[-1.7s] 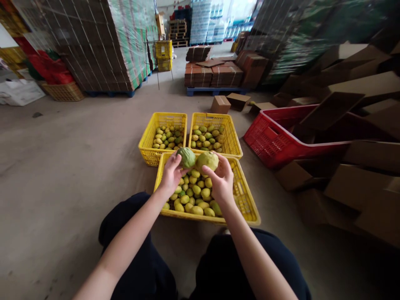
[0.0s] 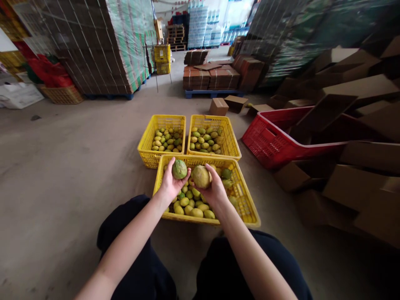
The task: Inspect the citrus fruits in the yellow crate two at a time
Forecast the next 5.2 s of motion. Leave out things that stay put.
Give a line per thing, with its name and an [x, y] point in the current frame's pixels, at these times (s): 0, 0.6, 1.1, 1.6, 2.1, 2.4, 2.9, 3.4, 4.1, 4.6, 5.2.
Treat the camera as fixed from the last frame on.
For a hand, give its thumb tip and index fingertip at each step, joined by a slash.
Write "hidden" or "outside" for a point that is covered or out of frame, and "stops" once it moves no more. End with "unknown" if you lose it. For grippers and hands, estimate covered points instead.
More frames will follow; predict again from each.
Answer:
small ridged green citrus fruit: [179, 169] [178, 169] [179, 169] [177, 170] [180, 172] [179, 168] [187, 168] [188, 170] [181, 175] [177, 174] [180, 176]
large yellow citrus fruit: [201, 177] [201, 176] [201, 178] [203, 182] [205, 182] [202, 173] [211, 172] [210, 172] [198, 176] [209, 178] [204, 179]
left hand: [174, 159]/[180, 162] [173, 158]/[179, 161] [173, 161]/[182, 158] [174, 165]/[182, 161] [177, 160]/[181, 164] [174, 160]/[183, 162] [198, 179]/[188, 160] [197, 177]/[188, 162] [177, 164]/[184, 171] [172, 162]/[177, 156] [174, 162]/[178, 158]
right hand: [205, 165]/[202, 167] [206, 165]/[203, 167] [205, 168]/[199, 169] [206, 172]/[200, 172] [210, 173]/[204, 173] [204, 168]/[201, 167] [201, 176]/[217, 172] [199, 177]/[216, 170] [200, 168]/[194, 173] [214, 166]/[208, 162] [210, 166]/[208, 164]

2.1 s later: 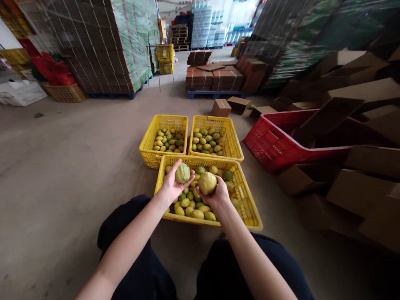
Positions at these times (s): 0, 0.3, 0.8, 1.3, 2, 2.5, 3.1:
small ridged green citrus fruit: [182, 173] [181, 169] [190, 170] [191, 171] [184, 177] [180, 175] [182, 177]
large yellow citrus fruit: [208, 183] [205, 175] [214, 174] [213, 175] [201, 178] [212, 180] [207, 181]
left hand: [179, 161]/[184, 165] [177, 161]/[186, 163] [201, 181]/[192, 162] [200, 179]/[192, 164] [180, 165]/[187, 173] [175, 163]/[180, 157] [176, 162]/[181, 159]
right hand: [212, 175]/[207, 175] [207, 170]/[204, 169] [204, 178]/[221, 174] [202, 179]/[220, 173] [203, 169]/[197, 175] [217, 168]/[211, 163] [213, 168]/[211, 166]

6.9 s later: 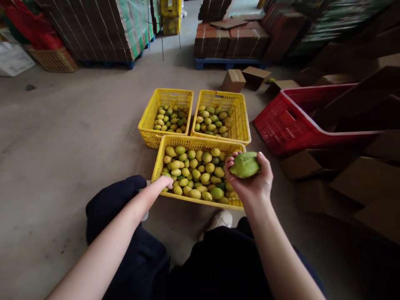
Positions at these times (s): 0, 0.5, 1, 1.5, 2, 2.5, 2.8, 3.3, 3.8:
large bumpy green citrus fruit: [245, 165] [242, 164] [234, 162] [224, 154] [221, 156] [212, 162] [209, 159] [197, 153] [190, 144]
smooth yellow lemon: hidden hidden [198, 160] [195, 155] [196, 154] [192, 154] [181, 158] [186, 161] [183, 170]
right hand: [255, 151]/[244, 149] [249, 151]/[245, 152] [239, 147]/[240, 150] [208, 164]/[225, 146] [203, 166]/[224, 143] [217, 147]/[206, 150] [204, 151]/[209, 148] [183, 163]/[188, 146] [182, 174]/[186, 157]

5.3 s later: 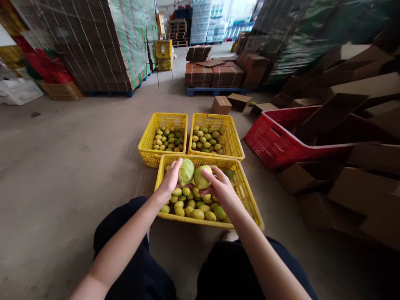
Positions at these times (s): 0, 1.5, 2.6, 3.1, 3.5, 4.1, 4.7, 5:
large bumpy green citrus fruit: [186, 172] [189, 164] [190, 164] [190, 165] [190, 165] [176, 161] [187, 181] [183, 184]
smooth yellow lemon: [202, 177] [209, 167] [209, 167] [209, 167] [209, 167] [211, 172] [196, 171] [188, 169]
left hand: [182, 158]/[188, 161] [200, 176]/[188, 155] [199, 175]/[190, 155] [199, 176]/[190, 155] [199, 176]/[191, 155] [171, 149]/[182, 153] [181, 163]/[195, 161] [179, 164]/[199, 169]
right hand: [202, 169]/[202, 169] [201, 174]/[215, 163] [201, 175]/[214, 164] [201, 174]/[214, 164] [201, 174]/[213, 163] [214, 165]/[207, 167] [195, 177]/[196, 161] [176, 196]/[185, 167]

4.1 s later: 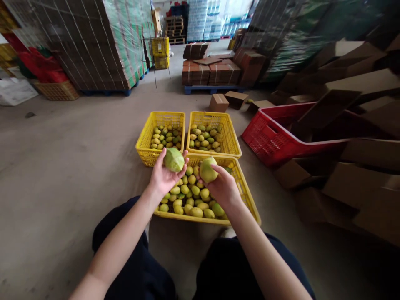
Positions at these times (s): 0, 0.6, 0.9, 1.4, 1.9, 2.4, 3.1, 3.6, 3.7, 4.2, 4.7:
large bumpy green citrus fruit: [174, 160] [184, 179] [181, 183] [198, 174] [195, 174] [198, 170] [202, 181] [204, 180] [204, 180] stops
smooth yellow lemon: [208, 170] [193, 169] [185, 168] [172, 166] [176, 169] [176, 165] [173, 169] [175, 170] [176, 171] [178, 171] [179, 173]
left hand: [168, 147]/[180, 152] [179, 161]/[192, 160] [176, 162]/[196, 167] [165, 150]/[175, 156] [170, 154]/[183, 163] [176, 153]/[177, 155] [171, 156]/[170, 158] [172, 159]/[177, 160] [173, 163]/[179, 161] stops
right hand: [211, 163]/[204, 165] [192, 176]/[193, 160] [174, 194]/[183, 166] [190, 182]/[203, 162] [188, 182]/[199, 163] [192, 173]/[200, 164] [206, 164]/[200, 168] [208, 167]/[203, 169] [207, 169]/[200, 171] [207, 173]/[202, 172] [209, 172]/[204, 172]

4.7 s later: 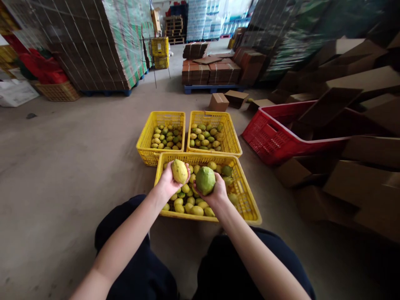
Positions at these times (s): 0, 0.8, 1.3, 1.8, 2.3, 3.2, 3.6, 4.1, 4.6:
large bumpy green citrus fruit: [205, 181] [206, 179] [206, 179] [206, 180] [207, 177] [205, 172] stops
right hand: [209, 170]/[204, 171] [211, 171]/[207, 171] [212, 172]/[208, 171] [212, 171]/[209, 170] [213, 169]/[210, 168] [212, 169]/[210, 163] stops

